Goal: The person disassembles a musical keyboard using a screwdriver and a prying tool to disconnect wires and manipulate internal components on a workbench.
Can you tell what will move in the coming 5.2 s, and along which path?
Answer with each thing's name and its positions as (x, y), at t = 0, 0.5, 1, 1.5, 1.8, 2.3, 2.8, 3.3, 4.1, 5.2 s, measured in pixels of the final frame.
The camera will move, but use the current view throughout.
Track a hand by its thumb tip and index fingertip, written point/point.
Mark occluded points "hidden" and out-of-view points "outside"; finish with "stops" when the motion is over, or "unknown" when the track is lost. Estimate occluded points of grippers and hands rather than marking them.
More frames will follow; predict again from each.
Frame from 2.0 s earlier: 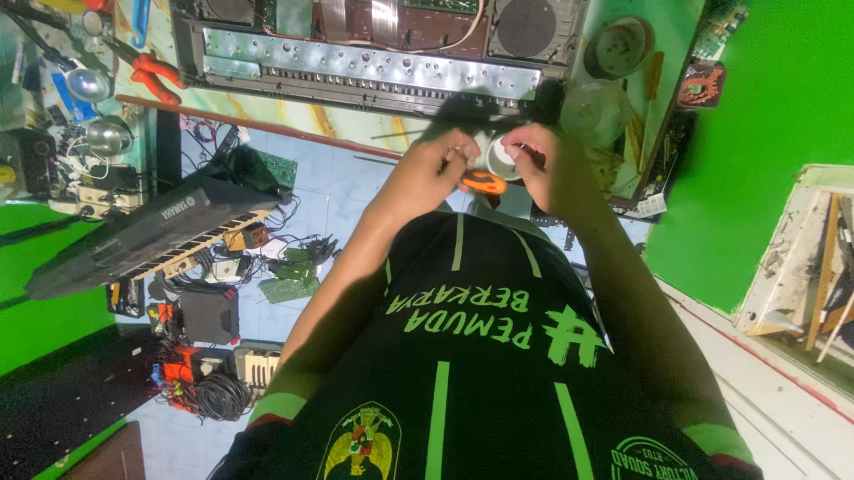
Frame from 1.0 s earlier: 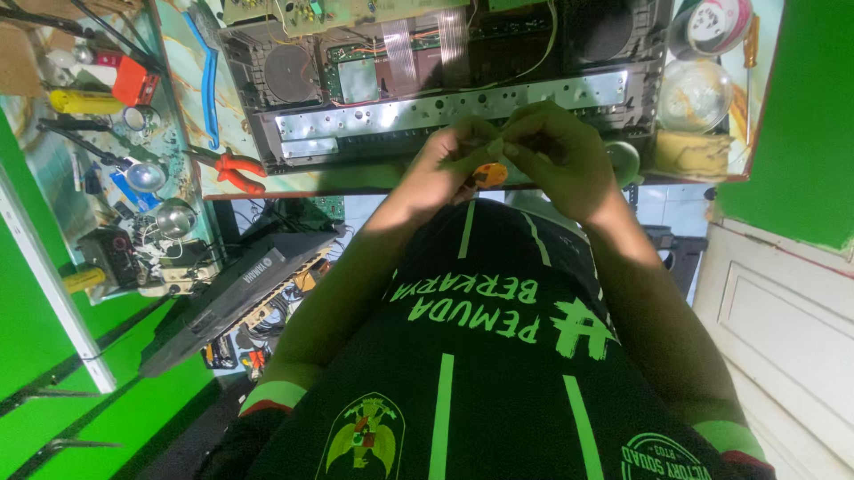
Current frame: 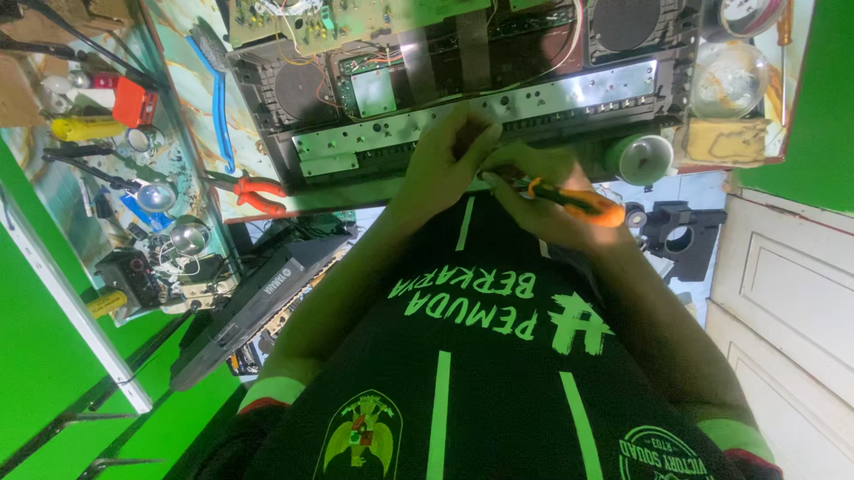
orange and black screwdriver: (554, 195) (651, 211) (661, 210) (663, 209) (669, 205) (665, 199) (677, 190) (697, 169) (603, 144) (585, 91)
small screw: hidden hidden (474, 85) (474, 88) (470, 91) (476, 90) (469, 70) (519, 50) hidden hidden
left hand: (493, 135)/(487, 134) (484, 104)/(485, 102) (454, 93)/(472, 79) (457, 97)/(473, 84) (453, 97)/(471, 85) (458, 89)/(474, 85) (448, 64)/(486, 68) (467, 71)/(479, 61) (494, 111)/(494, 70) (493, 101)/(492, 67)
right hand: (492, 184)/(488, 169) (522, 160)/(506, 138) (533, 130)/(541, 116) (531, 128)/(535, 114) (528, 128)/(533, 117) (519, 127)/(524, 112) (529, 114)/(531, 101) (565, 88)/(575, 87) (525, 94)/(530, 87) (517, 84)/(520, 78)

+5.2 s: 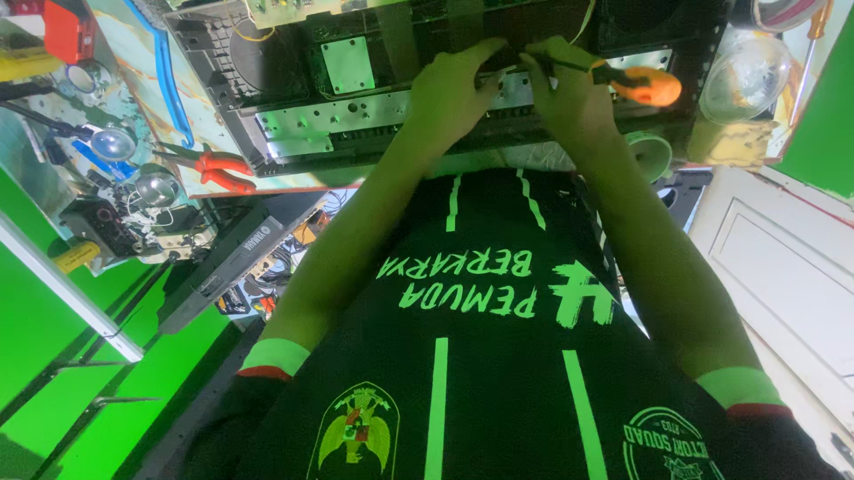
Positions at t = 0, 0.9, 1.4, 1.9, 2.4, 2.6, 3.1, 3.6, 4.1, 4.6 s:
orange and black screwdriver: (603, 75) (532, 129) (521, 112) (506, 89) (511, 64) (504, 71) (493, 83) (480, 108) (491, 101) (493, 85)
left hand: (497, 79)/(499, 38) (527, 132)/(545, 89) (520, 111)/(541, 87) (488, 95)/(499, 76) (483, 84)/(490, 68) (482, 90)/(496, 68) (490, 94)/(507, 67) (491, 108)/(502, 91) (489, 105)/(500, 85) (481, 95)/(482, 84)
right hand: (526, 61)/(530, 53) (504, 98)/(497, 60) (521, 154)/(485, 121) (514, 110)/(495, 64) (497, 98)/(494, 49) (504, 87)/(494, 52) (498, 99)/(485, 63) (480, 121)/(470, 92) (495, 111)/(482, 84) (501, 106)/(484, 72)

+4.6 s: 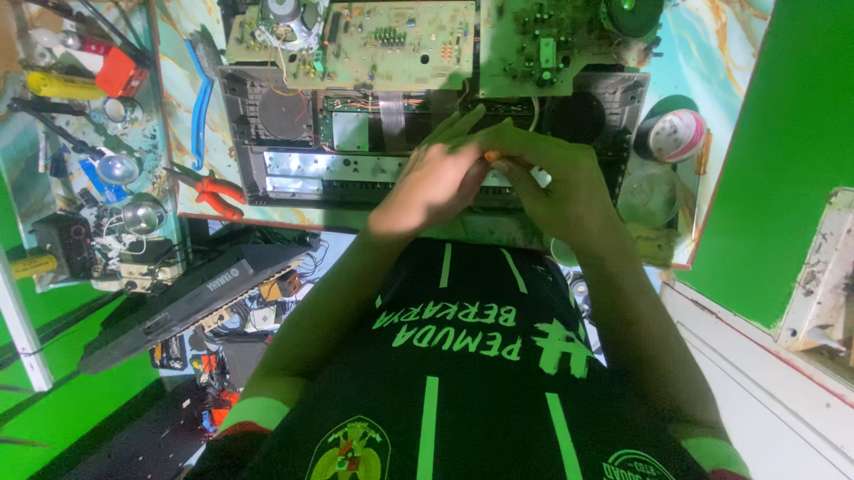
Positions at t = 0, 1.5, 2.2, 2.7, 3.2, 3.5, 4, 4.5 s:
orange and black screwdriver: (491, 156) (446, 107) (489, 155) (619, 229) (699, 268) (666, 243) (599, 208) (608, 213)
left hand: (477, 167)/(479, 161) (466, 126)/(462, 124) (486, 179)/(484, 168) (558, 228)/(570, 214) (602, 232)/(624, 213) (556, 225)/(558, 174) (532, 227)/(528, 179) (531, 223)/(530, 191)
right hand: (500, 163)/(491, 137) (525, 143)/(530, 145) (510, 186)/(517, 147) (575, 226)/(577, 212) (640, 239)/(645, 225) (620, 226)/(618, 218) (572, 210)/(578, 213) (575, 210)/(581, 216)

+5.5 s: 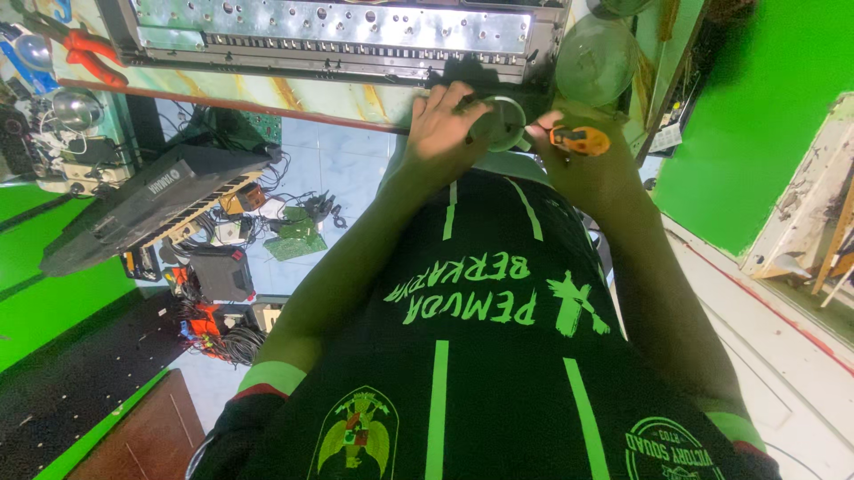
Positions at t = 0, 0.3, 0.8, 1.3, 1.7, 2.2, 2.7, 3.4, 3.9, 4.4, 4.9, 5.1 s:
orange and black screwdriver: (566, 137) (566, 138) (568, 133) (573, 144) (563, 153) (566, 152) (582, 185) (612, 238) (601, 260) (611, 258) (623, 247) (622, 241)
small screw: hidden hidden hidden hidden hidden hidden hidden hidden hidden (469, 93) (463, 103) (464, 110)
left hand: (482, 140)/(487, 112) (487, 137)/(488, 110) (486, 133)/(488, 114) (491, 137)/(484, 145) (497, 131)/(489, 138) (500, 141)/(493, 140) (492, 142)/(487, 137) (432, 100)/(434, 122) (451, 97)/(463, 94) (450, 98)/(466, 85) (453, 106)/(465, 98) (455, 110)/(463, 106)
right hand: (531, 132)/(536, 140) (531, 133)/(539, 141) (530, 127)/(537, 134) (531, 136)/(544, 144) (524, 145)/(534, 149) (523, 142)/(521, 132) (526, 154)/(525, 150) (532, 158)/(530, 132) (522, 164)/(519, 147) (510, 157)/(519, 144) (506, 157)/(510, 143) (509, 152)/(514, 137)

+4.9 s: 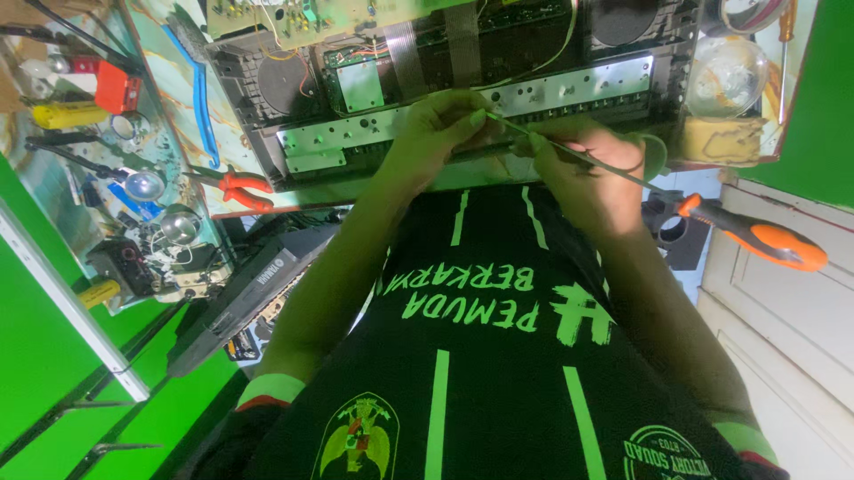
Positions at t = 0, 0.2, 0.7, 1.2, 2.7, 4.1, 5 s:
orange and black screwdriver: (681, 201) (675, 194) (648, 186) (656, 173) (614, 117) (574, 49) (520, 41)
small screw: (486, 112) (489, 118) (495, 119) (503, 119) hidden hidden hidden
left hand: (477, 117)/(487, 107) (480, 120)/(488, 115) (481, 111)/(489, 106) (482, 107)/(493, 109) (494, 86)/(496, 58) (493, 54)/(495, 17) (509, 54)/(519, 18)
right hand: (536, 147)/(537, 133) (535, 140)/(537, 126) (525, 140)/(525, 126) (532, 131)/(530, 121) (533, 65)/(538, 57) (520, 56)/(526, 49) (546, 45)/(514, 3)

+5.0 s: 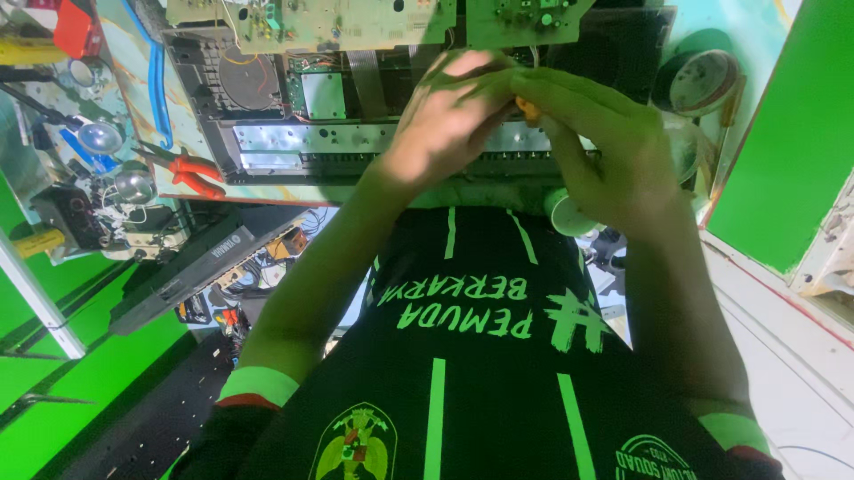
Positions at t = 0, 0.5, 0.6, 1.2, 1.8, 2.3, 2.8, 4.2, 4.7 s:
orange and black screwdriver: (527, 107) (529, 87) (526, 79) (527, 66) (531, 69) (533, 75) (521, 85) (522, 98) (543, 93)
left hand: (512, 108)/(528, 80) (514, 94)/(533, 72) (516, 93)/(525, 72) (518, 93)/(507, 64) (515, 92)/(518, 73) (502, 91)/(503, 90) (513, 98)/(525, 69) (511, 105)/(525, 60) (532, 107)/(537, 69)
right hand: (553, 122)/(530, 82) (533, 102)/(531, 65) (541, 96)/(528, 64) (519, 85)/(530, 50) (519, 82)/(529, 60) (529, 93)/(533, 71) (529, 93)/(521, 67) (531, 106)/(526, 73) (546, 116)/(546, 66)

